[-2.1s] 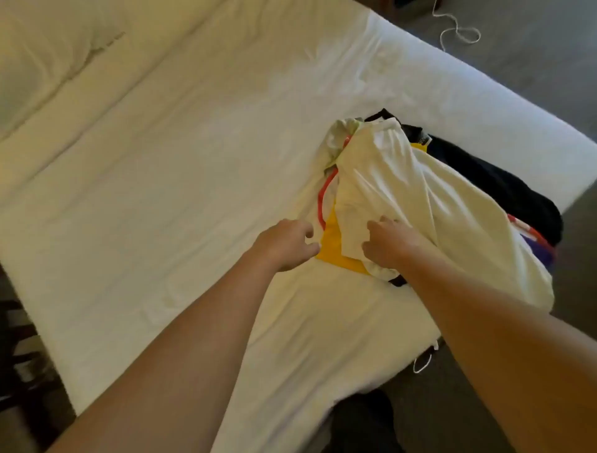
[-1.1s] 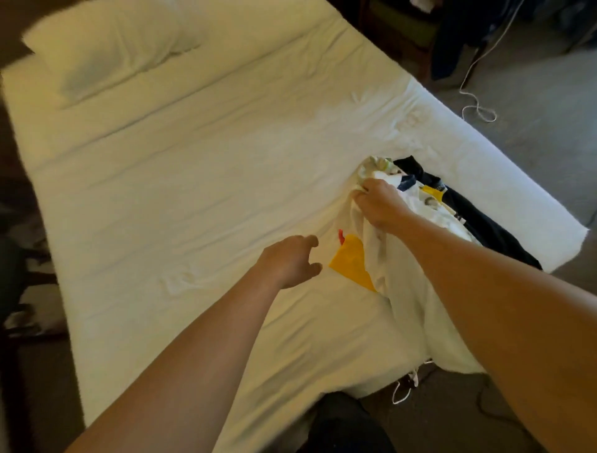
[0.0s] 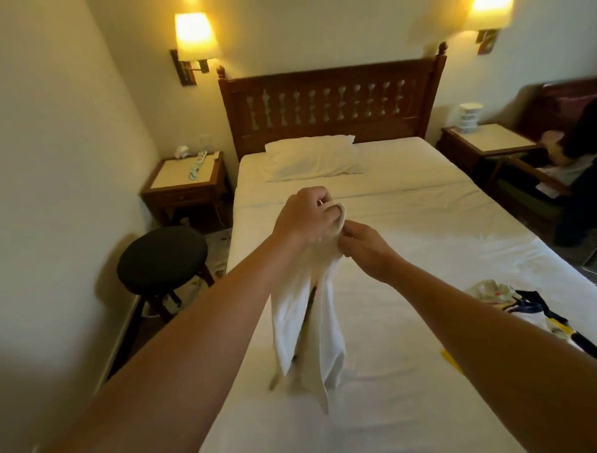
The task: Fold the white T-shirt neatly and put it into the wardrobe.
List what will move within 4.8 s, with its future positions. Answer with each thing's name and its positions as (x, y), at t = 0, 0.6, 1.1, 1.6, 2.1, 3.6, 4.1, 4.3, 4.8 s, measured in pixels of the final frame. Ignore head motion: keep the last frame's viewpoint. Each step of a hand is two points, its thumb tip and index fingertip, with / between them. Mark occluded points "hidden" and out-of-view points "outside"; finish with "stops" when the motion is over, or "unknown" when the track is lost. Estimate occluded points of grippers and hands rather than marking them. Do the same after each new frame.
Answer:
white T-shirt: (310, 304) (333, 297) (385, 307) (387, 304) (382, 309) (321, 269) (326, 328) (330, 330) (338, 331)
left hand: (337, 209)/(330, 216) (314, 215)/(292, 230) (341, 226)/(332, 240) (347, 229)/(325, 243) (317, 258)/(308, 266) (264, 330)/(260, 326) (319, 417)/(319, 399) (345, 413)/(345, 394) (368, 408)/(369, 394)
right hand: (341, 241)/(336, 245) (376, 259)/(371, 262) (341, 216)/(350, 222) (444, 243)/(447, 249) (424, 279)/(423, 284) (396, 300)/(396, 299) (424, 402)/(424, 393) (430, 393)/(426, 386) (443, 379)/(446, 382)

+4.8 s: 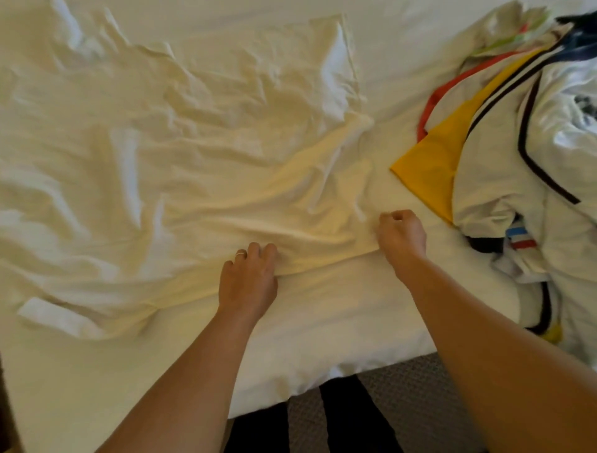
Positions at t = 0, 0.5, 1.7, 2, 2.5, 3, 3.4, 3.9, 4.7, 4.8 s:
white T-shirt: (187, 173) (198, 175) (201, 169) (192, 163) (207, 143) (210, 132) (210, 138) (213, 143) (196, 170) (197, 172)
left hand: (264, 279)/(266, 258) (289, 276)/(288, 274) (322, 278)/(306, 271) (292, 217)/(285, 209) (287, 150)/(270, 128) (287, 138)/(270, 125) (290, 142)/(273, 127) (302, 150)/(283, 127) (332, 282)/(320, 247) (325, 286)/(318, 262)
right hand: (385, 217)/(388, 217) (393, 228)/(394, 233) (387, 240)/(395, 239) (365, 155)/(376, 143) (340, 33)/(349, 31) (337, 10)/(345, 10) (339, 41)/(341, 44) (348, 26)/(345, 18) (389, 207)/(392, 205) (389, 237)/(393, 239)

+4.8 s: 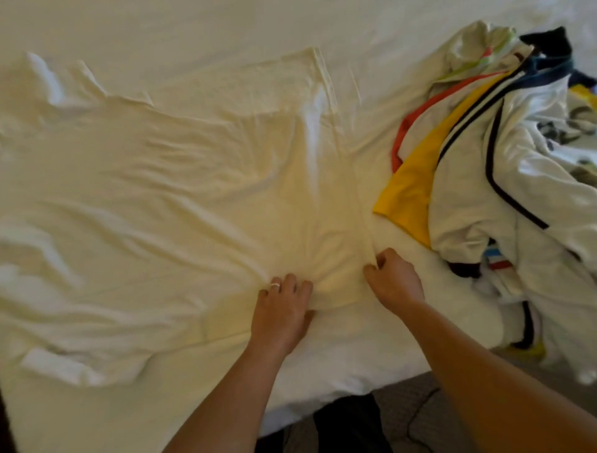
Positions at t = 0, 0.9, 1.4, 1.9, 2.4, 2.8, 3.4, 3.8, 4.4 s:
white T-shirt: (177, 219) (146, 238) (115, 260) (106, 284) (122, 293) (137, 282) (79, 263) (52, 275) (64, 241)
left hand: (310, 319)/(303, 295) (66, 354)/(52, 339) (39, 379)/(31, 376) (47, 417)/(51, 423) (51, 451)/outside outside outside outside (45, 317)/(20, 298)
right hand: (369, 267)/(374, 267) (170, 348)/(177, 365) (110, 379)/(130, 383) (122, 412)/(137, 415) (143, 420)/(150, 427) (145, 409)/(156, 413) (27, 284)/(33, 281) outside (2, 242)/outside

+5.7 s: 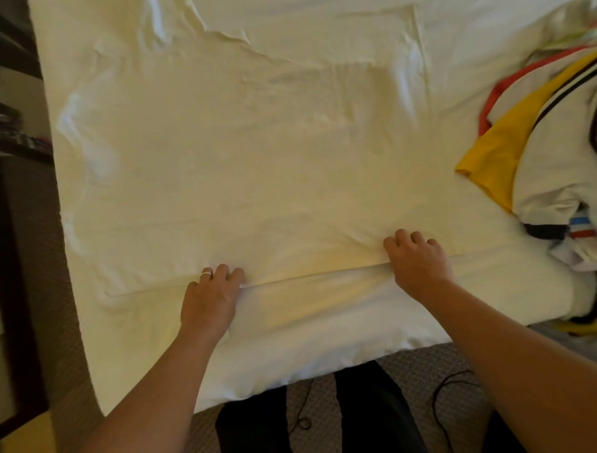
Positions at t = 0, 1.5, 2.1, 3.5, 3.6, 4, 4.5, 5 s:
white T-shirt: (261, 159) (259, 121) (268, 110) (210, 124) (214, 125) (213, 121) (179, 120) (166, 110)
left hand: (217, 307)/(228, 285) (206, 145)/(205, 150) (276, 176)/(256, 150) (97, 149)/(79, 140) (112, 180)/(93, 171) (97, 193)/(83, 191) (79, 218)/(67, 221) (116, 206)/(101, 188)
right hand: (412, 264)/(399, 252) (395, 115)/(388, 120) (352, 163)/(358, 138) (176, 155)/(181, 158) (170, 155)/(174, 151) (168, 137)/(168, 133) (131, 134)/(114, 117) (124, 120)/(97, 105)

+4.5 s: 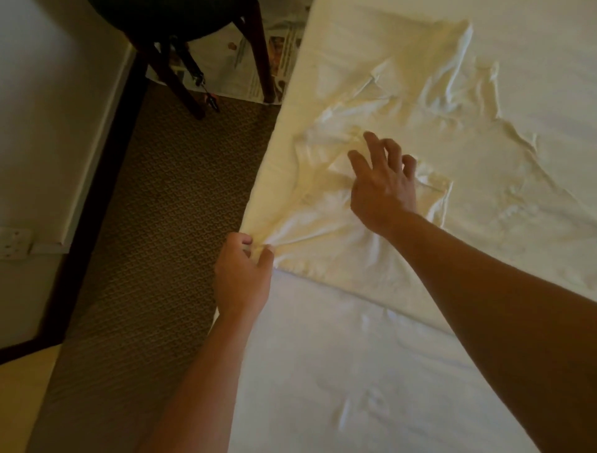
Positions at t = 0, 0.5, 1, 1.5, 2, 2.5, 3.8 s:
white T-shirt: (457, 219) (449, 200) (488, 232) (481, 246) (482, 252) (498, 255) (500, 341)
left hand: (268, 246)/(253, 240) (311, 253)/(307, 226) (300, 260)/(301, 225) (286, 249)/(300, 233) (279, 258)/(283, 258) (316, 293)/(327, 246) (325, 409)/(362, 374)
right hand: (367, 186)/(357, 156) (366, 166)/(346, 134) (406, 194)/(405, 192) (423, 294)/(422, 295) (418, 313)/(418, 313) (401, 317)/(410, 270) outside

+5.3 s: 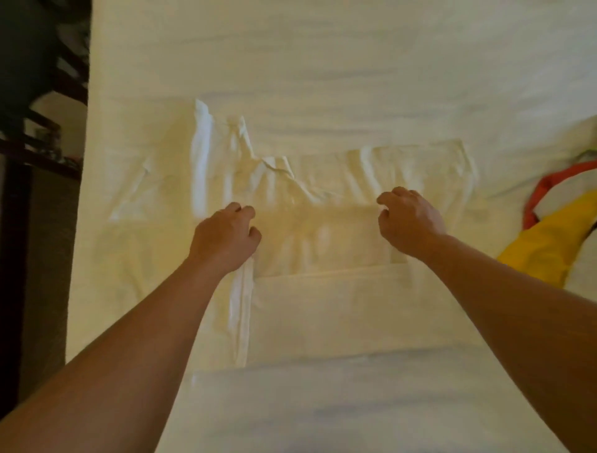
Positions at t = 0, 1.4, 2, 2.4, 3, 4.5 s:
white T-shirt: (289, 252) (301, 285) (306, 292) (311, 286) (316, 284) (236, 282)
left hand: (255, 224)/(252, 211) (248, 266)/(250, 266) (283, 275)/(269, 278) (315, 232)/(309, 215) (310, 224)/(303, 206) (190, 323)/(179, 289)
right hand: (389, 209)/(380, 202) (484, 255)/(477, 246) (481, 248)/(481, 249) (459, 191)/(463, 197) (474, 182)/(478, 180) (209, 204)/(217, 204)

